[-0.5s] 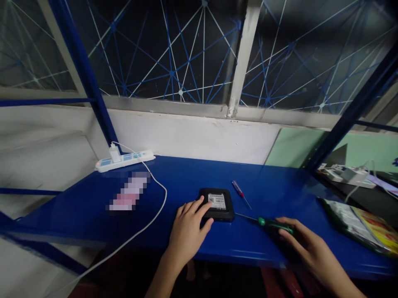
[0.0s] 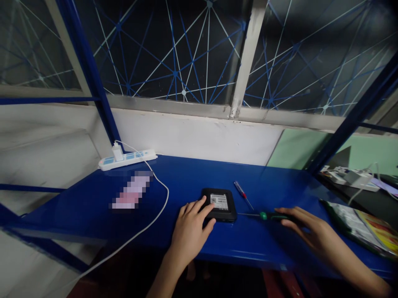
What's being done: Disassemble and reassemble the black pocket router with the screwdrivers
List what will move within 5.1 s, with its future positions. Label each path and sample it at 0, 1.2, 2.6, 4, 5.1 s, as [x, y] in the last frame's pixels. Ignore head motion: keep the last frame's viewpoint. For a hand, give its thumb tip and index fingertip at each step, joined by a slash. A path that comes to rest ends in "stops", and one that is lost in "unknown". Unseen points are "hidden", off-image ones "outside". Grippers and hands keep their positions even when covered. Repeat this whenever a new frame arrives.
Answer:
green and black screwdriver: [267, 216] [261, 205] [260, 214] [269, 192] [274, 177]
black router cover with white label: [219, 203] [219, 203] [219, 203] [219, 202] [201, 203]
black router body with green circuit board: [221, 219] [221, 219] [221, 219] [220, 216] [201, 217]
left hand: [211, 218]/[214, 205] [211, 217]/[214, 202] [210, 217]/[208, 198] [211, 221]/[214, 186] [189, 221]/[197, 189]
right hand: [282, 222]/[274, 213] [273, 207]/[264, 203] [272, 216]/[264, 212] [271, 199]/[278, 194] [212, 225]/[206, 184]

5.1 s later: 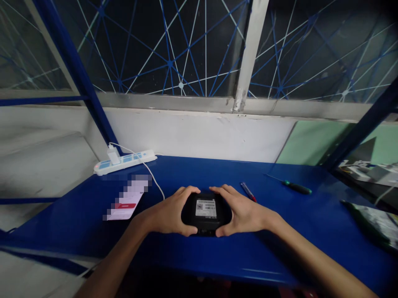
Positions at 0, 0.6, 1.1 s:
black router cover with white label: [206, 210] [216, 195] [222, 175]
black router body with green circuit board: [206, 230] [211, 216] [211, 216]
left hand: [193, 234]/[200, 194] [206, 215]/[207, 180] [216, 188]/[210, 166]
right hand: [220, 239]/[210, 188] [228, 220]/[223, 172] [244, 188]/[240, 186]

